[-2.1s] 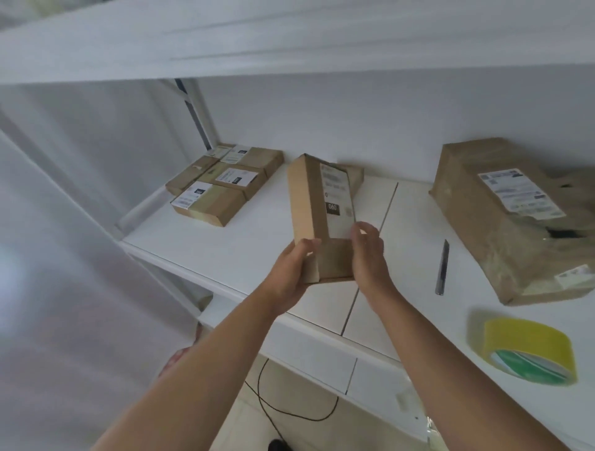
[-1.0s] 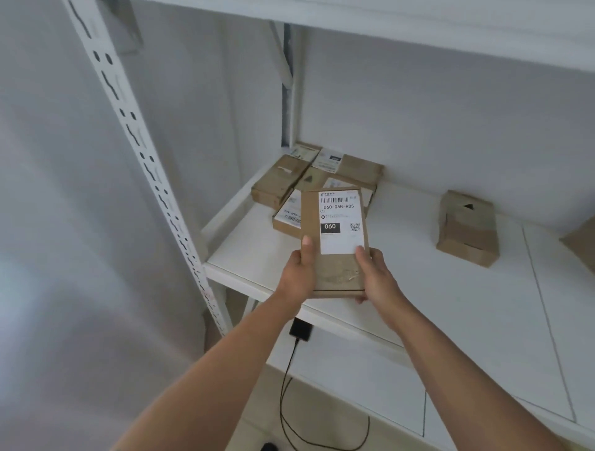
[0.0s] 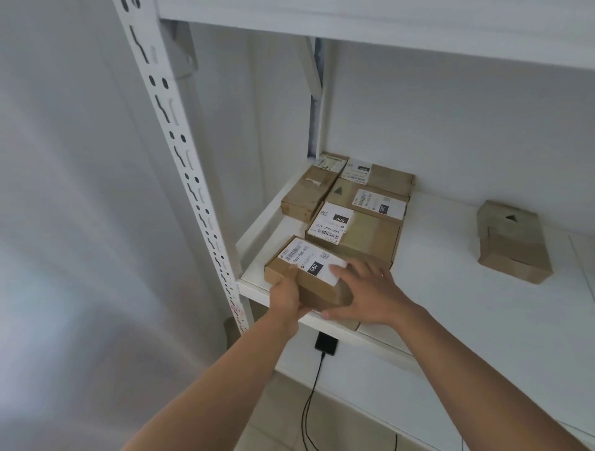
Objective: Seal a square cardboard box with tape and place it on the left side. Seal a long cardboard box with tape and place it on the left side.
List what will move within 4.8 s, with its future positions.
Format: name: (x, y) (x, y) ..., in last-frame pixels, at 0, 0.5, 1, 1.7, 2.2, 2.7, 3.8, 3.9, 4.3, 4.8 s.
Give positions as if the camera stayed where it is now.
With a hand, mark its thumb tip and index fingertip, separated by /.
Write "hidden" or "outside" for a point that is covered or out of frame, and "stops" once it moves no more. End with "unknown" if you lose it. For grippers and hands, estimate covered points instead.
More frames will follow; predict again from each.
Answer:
flat square cardboard box with 060 label: (321, 277) (331, 273) stops
left hand: (296, 267)/(304, 273) (308, 271)/(313, 295) (313, 271)/(318, 297) (420, 290)/(419, 296) outside outside outside outside outside outside
right hand: (324, 311)/(332, 262) (344, 305)/(343, 259) (350, 305)/(349, 259) (494, 315)/(503, 316) outside outside outside outside outside outside

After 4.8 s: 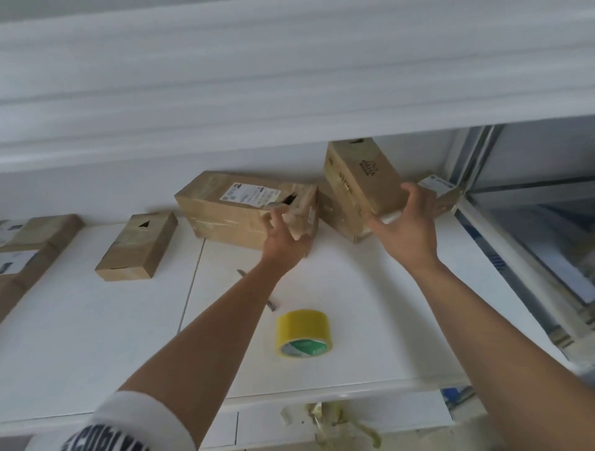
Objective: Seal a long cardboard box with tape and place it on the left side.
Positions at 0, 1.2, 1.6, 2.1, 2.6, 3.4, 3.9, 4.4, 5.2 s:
long cardboard box with BAHA print and red sticker: (365, 181) (161, 355) (173, 356) (177, 347) stops
yellow tape roll: (303, 334) (303, 334) (303, 334) (310, 338) (302, 339) (304, 329) (259, 291) (235, 281) (243, 287)
left hand: (306, 238)/(289, 214) (152, 310)/(173, 325) (165, 313)/(186, 321) (250, 320)/(263, 305) (270, 345)/(283, 325) (254, 336)/(257, 331) (187, 305)/(203, 293) (170, 286)/(175, 270) (174, 280)/(175, 280)
right hand: (367, 219)/(404, 187) (150, 331)/(181, 296) (176, 322)/(205, 300) (271, 324)/(295, 330) (277, 324)/(307, 331) (293, 323)/(321, 323) (245, 279)/(274, 284) (213, 261)/(239, 271) (223, 259)/(242, 272)

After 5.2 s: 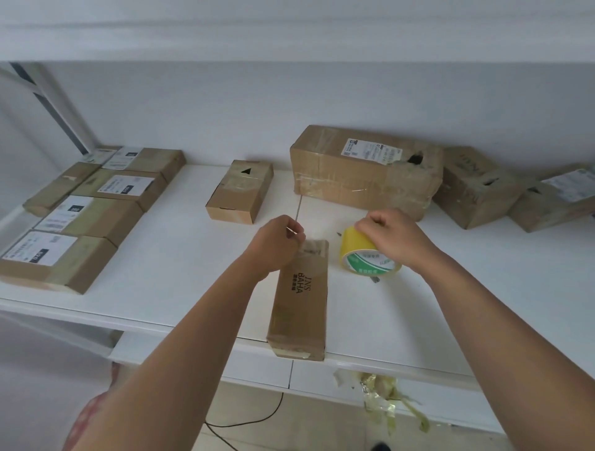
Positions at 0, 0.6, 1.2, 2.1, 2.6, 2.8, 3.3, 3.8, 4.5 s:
long cardboard box with BAHA print and red sticker: (300, 298) (300, 298) (299, 299) (300, 298) (304, 302) (306, 302) (303, 302) (304, 302) (280, 302)
yellow tape roll: (369, 252) (375, 259) (373, 257) (371, 262) (361, 268) (363, 271) (356, 275) (357, 275) (308, 245)
left hand: (300, 231)/(301, 231) (292, 235)/(284, 224) (287, 238)/(285, 229) (291, 239)/(288, 227) (321, 217)/(322, 211) (333, 225)/(328, 226) (334, 230)/(323, 230) (331, 230)/(314, 248) (266, 227)/(281, 244)
right hand: (357, 220)/(372, 236) (350, 234)/(367, 245) (349, 235)/(363, 244) (349, 238)/(361, 249) (349, 244)/(357, 256) (351, 244)/(358, 258) (351, 251)/(358, 266) (355, 247)/(365, 266) (304, 257)/(313, 241)

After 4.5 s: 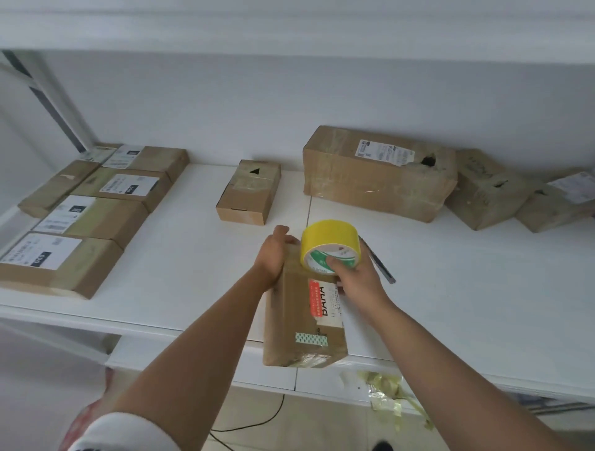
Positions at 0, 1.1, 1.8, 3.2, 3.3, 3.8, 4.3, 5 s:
yellow tape roll: (330, 246) (315, 245) (338, 237) (342, 245) (341, 245) (341, 247) (344, 248) (362, 265)
left hand: (285, 228)/(301, 246) (310, 280)/(288, 244) (312, 281)/(289, 242) (305, 260)/(310, 254) (295, 245)/(305, 244) (306, 240)/(301, 237) (308, 237)/(296, 248) (325, 240)/(313, 257)
right hand: (326, 259)/(335, 243) (328, 254)/(336, 245) (352, 247)/(352, 237) (345, 259)/(350, 248) (345, 259)/(350, 248) (343, 258)/(349, 244) (359, 256)/(359, 243) (360, 278)/(363, 278)

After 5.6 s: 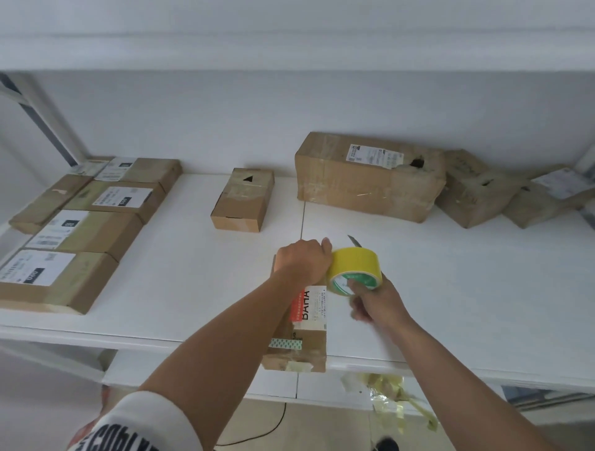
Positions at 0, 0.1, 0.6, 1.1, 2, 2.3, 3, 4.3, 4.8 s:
long cardboard box with BAHA print and red sticker: (301, 314) (299, 314) (323, 323) (318, 327) (319, 326) (309, 326) (307, 322) stops
yellow tape roll: (354, 272) (351, 265) (313, 249) (302, 252) (334, 252) (331, 253) (341, 253) (361, 262) (361, 262)
left hand: (321, 246)/(313, 251) (313, 244)/(311, 236) (301, 260)/(308, 262) (315, 296)/(307, 266) (342, 296)/(310, 244) (338, 301)/(312, 245) (345, 290)/(315, 239) (316, 252)/(311, 250) (318, 251)/(319, 246)
right hand: (350, 282)/(357, 277) (350, 275)/(355, 266) (311, 257)/(315, 248) (302, 261)/(311, 256) (331, 268)/(327, 262) (333, 266)/(331, 259) (336, 269)/(332, 264) (354, 275)/(347, 272) (353, 276)/(345, 274)

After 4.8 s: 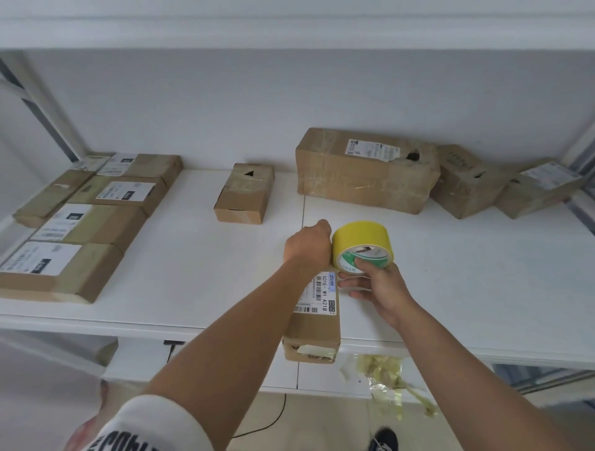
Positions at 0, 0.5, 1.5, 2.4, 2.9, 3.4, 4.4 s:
long cardboard box with BAHA print and red sticker: (313, 303) (314, 302) (325, 302) (332, 304) stops
yellow tape roll: (363, 247) (370, 257) (365, 247) (321, 244) (370, 245) (370, 247) (358, 246)
left hand: (321, 238)/(321, 234) (331, 235)/(322, 239) (335, 211)/(331, 241) (332, 285)/(322, 257) (334, 284)/(310, 242) (347, 279)/(318, 228) (362, 279)/(331, 233)
right hand: (354, 260)/(347, 259) (368, 270)/(361, 270) (351, 257)/(343, 263) (323, 254)/(338, 246) (387, 251)/(391, 234) (359, 260)/(359, 256) (369, 254)/(366, 250)

